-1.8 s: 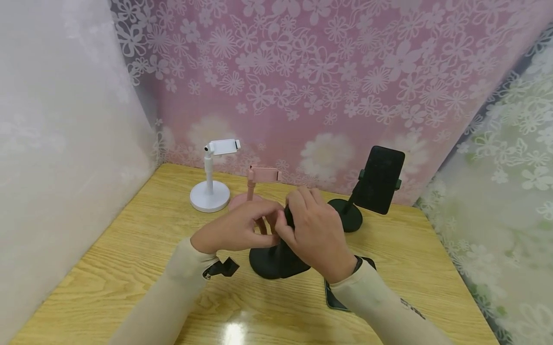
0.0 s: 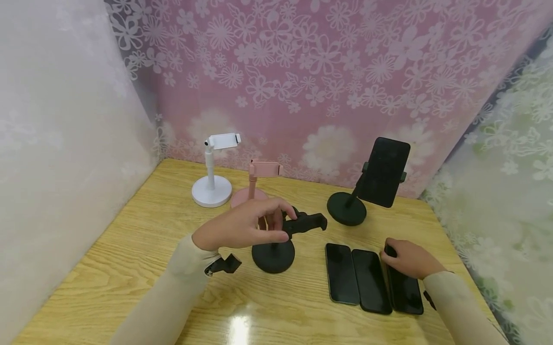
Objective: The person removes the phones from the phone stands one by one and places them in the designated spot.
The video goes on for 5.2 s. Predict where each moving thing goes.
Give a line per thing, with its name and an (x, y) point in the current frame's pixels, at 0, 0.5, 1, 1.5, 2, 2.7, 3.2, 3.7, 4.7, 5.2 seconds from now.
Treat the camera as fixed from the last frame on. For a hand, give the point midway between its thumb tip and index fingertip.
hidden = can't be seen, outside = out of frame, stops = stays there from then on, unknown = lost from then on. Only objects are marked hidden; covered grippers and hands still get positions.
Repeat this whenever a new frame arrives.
black phone stand: (280, 241) (280, 241) (280, 241) (281, 241) (284, 240) (284, 239) (284, 240) (285, 238) (311, 204) (311, 194)
left hand: (298, 227) (298, 227) (296, 228) (293, 235) (293, 235) (291, 236) (290, 233) (296, 232) (314, 184) (312, 174)
right hand: (385, 254) (387, 252) (379, 243) (329, 227) (311, 256) (313, 253) (311, 253) (326, 238) (364, 224) (351, 225)

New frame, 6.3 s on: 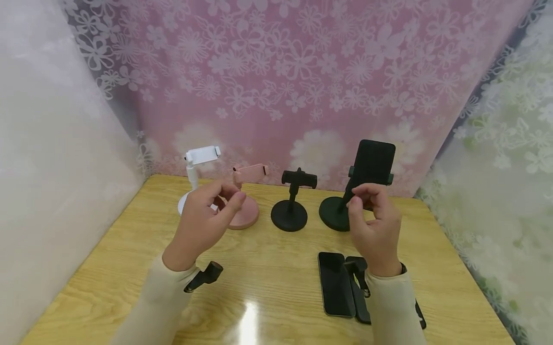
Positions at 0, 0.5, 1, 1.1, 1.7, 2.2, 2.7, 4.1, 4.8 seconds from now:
dark green phone stand: (343, 203) (343, 203) (343, 203) (343, 203) (342, 203) (346, 210) (346, 215) (270, 269) (262, 257)
large black smartphone: (371, 174) (371, 174) (369, 174) (369, 174) (369, 175) (365, 180) (367, 182) (279, 241) (276, 239)
left hand: (251, 198) (254, 203) (254, 209) (254, 210) (254, 211) (259, 211) (259, 213) (262, 226) (262, 234)
right hand: (357, 195) (381, 183) (386, 173) (386, 174) (388, 176) (379, 179) (384, 179) (298, 231) (295, 230)

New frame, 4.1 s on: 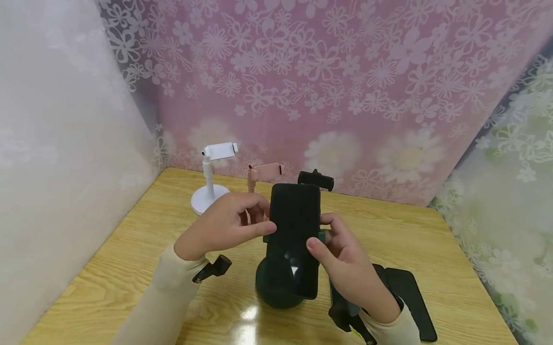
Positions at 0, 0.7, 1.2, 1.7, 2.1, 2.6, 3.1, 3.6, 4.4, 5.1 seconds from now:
dark green phone stand: (282, 268) (274, 256) (274, 256) (270, 260) (270, 263) (270, 264) (270, 263) stops
left hand: (278, 224) (277, 232) (274, 241) (272, 249) (271, 252) (272, 247) (270, 252) (270, 255) (269, 255) (267, 237)
right hand: (314, 231) (310, 230) (312, 232) (316, 232) (319, 240) (311, 234) (309, 244) (308, 235) stops

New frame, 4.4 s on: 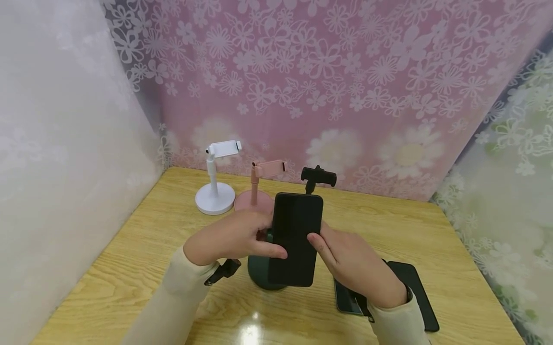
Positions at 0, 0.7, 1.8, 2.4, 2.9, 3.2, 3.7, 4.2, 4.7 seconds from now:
left hand: (275, 250) (273, 232) (275, 235) (283, 238) stops
right hand: (311, 225) (312, 225) (296, 201) (283, 206) (288, 205) (290, 204) (289, 202) stops

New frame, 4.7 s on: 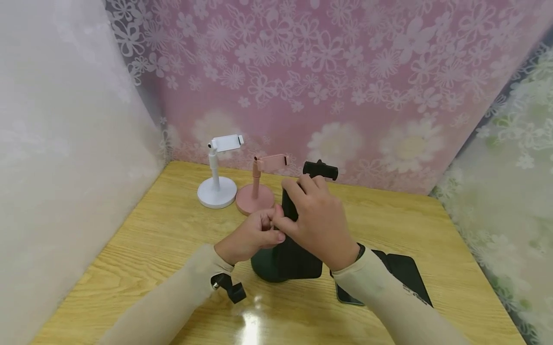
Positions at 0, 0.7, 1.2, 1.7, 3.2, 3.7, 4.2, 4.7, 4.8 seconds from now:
large black smartphone: (300, 233) (302, 237) (306, 243) (311, 243) (302, 245) (328, 265) (425, 274) (458, 289) (461, 292)
left hand: (288, 234) (293, 235) (296, 235) (293, 232) (294, 234) (302, 233) stops
right hand: (289, 197) (291, 200) (294, 199) (292, 197) (290, 202) (327, 218) (424, 223) (447, 243) (443, 249)

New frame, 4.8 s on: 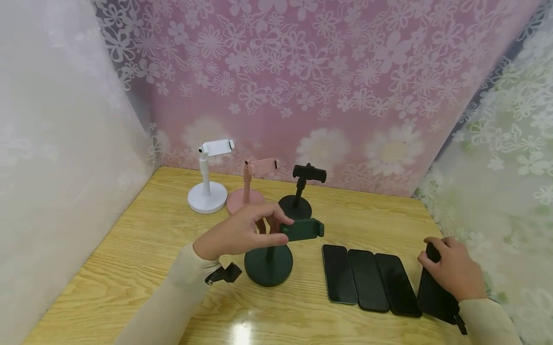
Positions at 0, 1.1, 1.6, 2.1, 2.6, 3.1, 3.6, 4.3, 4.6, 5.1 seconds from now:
dark green phone stand: (273, 250) (274, 249) (273, 249) (272, 249) (271, 248) (272, 248) (274, 248) (274, 248) (278, 244) (313, 245)
large black smartphone: (441, 282) (429, 288) (425, 284) (420, 279) stops
right hand: (426, 246) (418, 259) unknown

